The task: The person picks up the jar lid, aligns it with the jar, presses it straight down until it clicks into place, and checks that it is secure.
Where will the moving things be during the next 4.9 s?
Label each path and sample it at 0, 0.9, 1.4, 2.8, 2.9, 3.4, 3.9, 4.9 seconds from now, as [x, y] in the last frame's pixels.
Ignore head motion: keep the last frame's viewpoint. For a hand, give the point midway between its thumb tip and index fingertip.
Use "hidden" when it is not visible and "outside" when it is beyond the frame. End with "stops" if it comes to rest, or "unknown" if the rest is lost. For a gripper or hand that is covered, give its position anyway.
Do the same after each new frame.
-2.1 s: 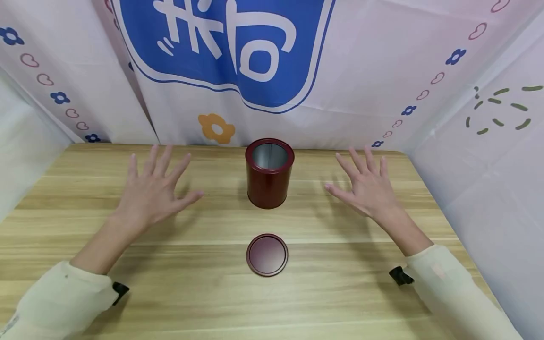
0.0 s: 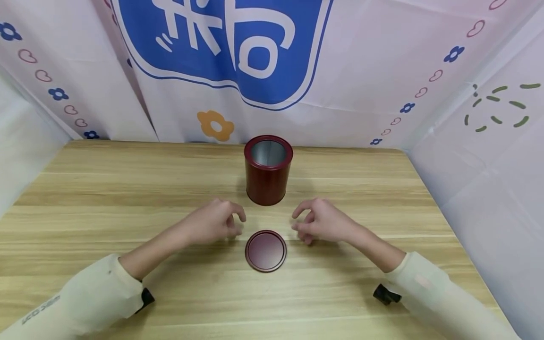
round dark red metal jar lid: [266, 250] [266, 250] [267, 250] [268, 243] [268, 243] [269, 236] [268, 232] [270, 227]
left hand: [236, 228] [245, 239] [247, 240] [244, 233] [243, 232] [243, 232] [245, 230] [245, 223]
right hand: [286, 225] [278, 237] [278, 238] [277, 235] [277, 234] [278, 229] [277, 225] [278, 219]

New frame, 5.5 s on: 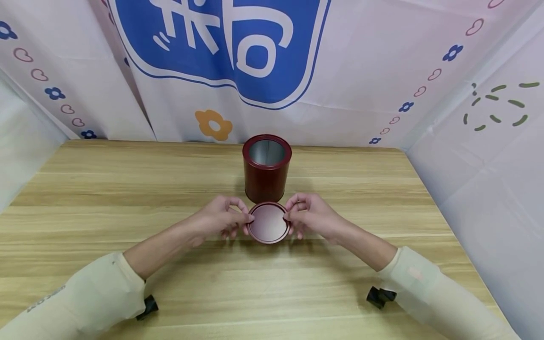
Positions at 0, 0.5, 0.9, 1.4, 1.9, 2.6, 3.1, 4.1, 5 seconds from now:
round dark red metal jar lid: [269, 223] [269, 217] [270, 214] [271, 209] [272, 206] [272, 201] [272, 199] [272, 194] [273, 185]
left hand: [242, 220] [244, 212] [245, 208] [247, 204] [247, 200] [247, 195] [247, 192] [245, 187] [246, 176]
right hand: [277, 215] [278, 210] [278, 206] [280, 201] [281, 197] [281, 192] [282, 191] [282, 187] [283, 176]

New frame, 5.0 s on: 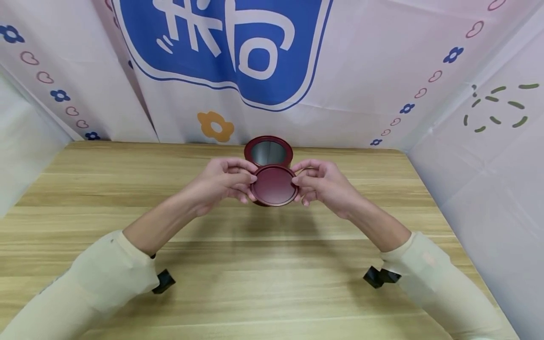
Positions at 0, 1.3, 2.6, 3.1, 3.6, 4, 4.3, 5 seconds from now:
round dark red metal jar lid: [275, 186] [275, 178] [272, 167] [270, 163] [269, 160] [269, 156] [268, 152] [267, 150]
left hand: [248, 177] [249, 169] [248, 157] [246, 154] [247, 152] [246, 149] [245, 146] [246, 143]
right hand: [285, 177] [284, 170] [282, 158] [280, 155] [279, 151] [279, 148] [278, 145] [276, 143]

